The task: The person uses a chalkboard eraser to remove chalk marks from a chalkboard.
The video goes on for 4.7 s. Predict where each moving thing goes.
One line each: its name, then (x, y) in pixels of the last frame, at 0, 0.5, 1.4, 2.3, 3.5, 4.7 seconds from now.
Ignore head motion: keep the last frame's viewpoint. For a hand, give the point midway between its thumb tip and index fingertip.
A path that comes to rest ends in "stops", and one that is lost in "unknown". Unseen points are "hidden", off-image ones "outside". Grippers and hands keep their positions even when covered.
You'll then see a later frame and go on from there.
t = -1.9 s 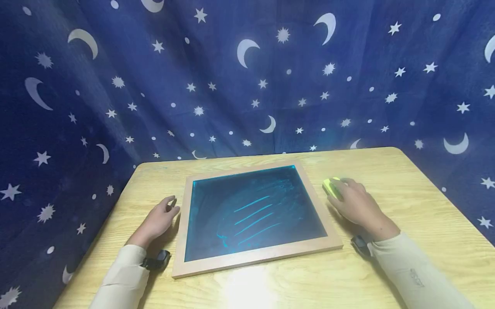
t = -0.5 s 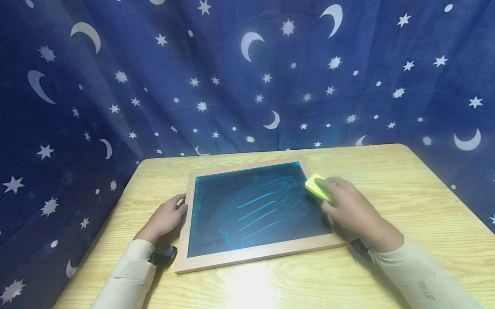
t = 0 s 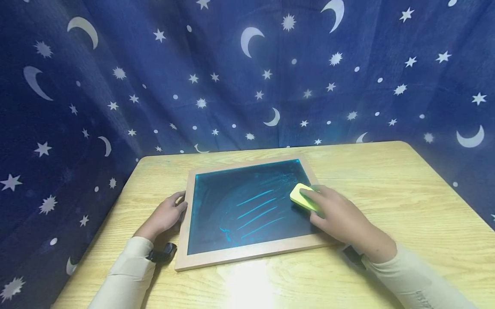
yellow chalkboard eraser: (306, 197) (299, 209) (296, 211) (278, 223) (275, 223) (290, 213)
right hand: (310, 201) (304, 214) (300, 215) (280, 228) (278, 229) (294, 219)

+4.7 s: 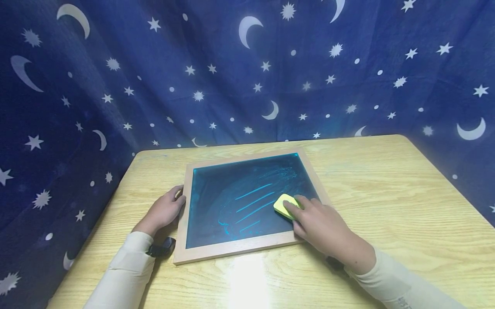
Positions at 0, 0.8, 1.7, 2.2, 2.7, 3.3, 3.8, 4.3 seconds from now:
yellow chalkboard eraser: (289, 207) (275, 214) (257, 223) (253, 225) (263, 221) (277, 212) (289, 200) (293, 195)
right hand: (293, 213) (281, 220) (264, 230) (259, 233) (268, 228) (284, 219) (296, 206) (300, 201)

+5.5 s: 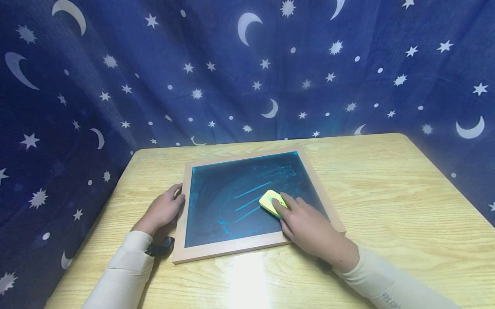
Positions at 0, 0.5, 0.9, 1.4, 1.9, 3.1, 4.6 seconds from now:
yellow chalkboard eraser: (275, 203) (261, 219) (254, 225) (252, 227) (254, 220) (271, 205) (240, 224)
right hand: (279, 212) (266, 226) (260, 232) (259, 236) (261, 231) (276, 215) (249, 234)

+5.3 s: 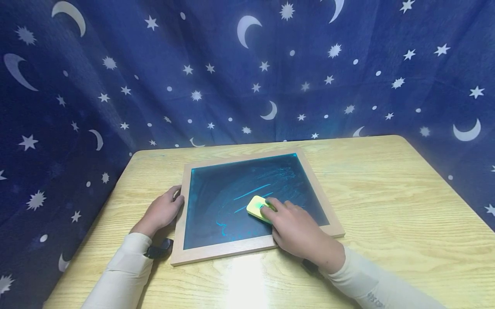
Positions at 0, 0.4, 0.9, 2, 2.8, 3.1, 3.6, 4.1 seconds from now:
yellow chalkboard eraser: (262, 209) (273, 199) (283, 191) (280, 191) (253, 213) (247, 221) (244, 224) (249, 215)
right hand: (271, 219) (282, 208) (291, 200) (285, 201) (259, 225) (251, 233) (249, 236) (255, 224)

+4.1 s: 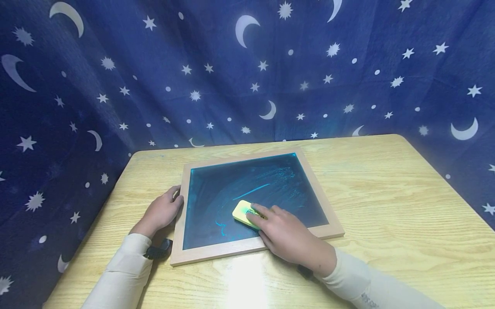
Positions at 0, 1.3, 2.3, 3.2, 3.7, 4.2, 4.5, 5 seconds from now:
yellow chalkboard eraser: (248, 215) (268, 197) (238, 215) (241, 213) (258, 198) (273, 187) (280, 183) (281, 183)
right hand: (254, 224) (271, 206) (243, 226) (247, 223) (263, 206) (279, 196) (285, 191) (285, 190)

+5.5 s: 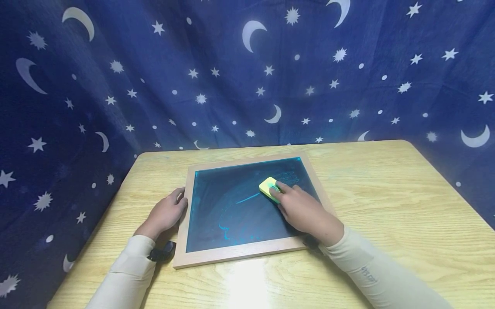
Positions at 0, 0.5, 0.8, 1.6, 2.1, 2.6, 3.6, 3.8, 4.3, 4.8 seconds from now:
yellow chalkboard eraser: (273, 190) (259, 201) (248, 213) (245, 214) (263, 195) (278, 189) (264, 192) (257, 197) (237, 214) (235, 217)
right hand: (277, 199) (263, 210) (253, 223) (250, 225) (266, 205) (282, 196) (267, 202) (260, 206) (243, 222) (240, 227)

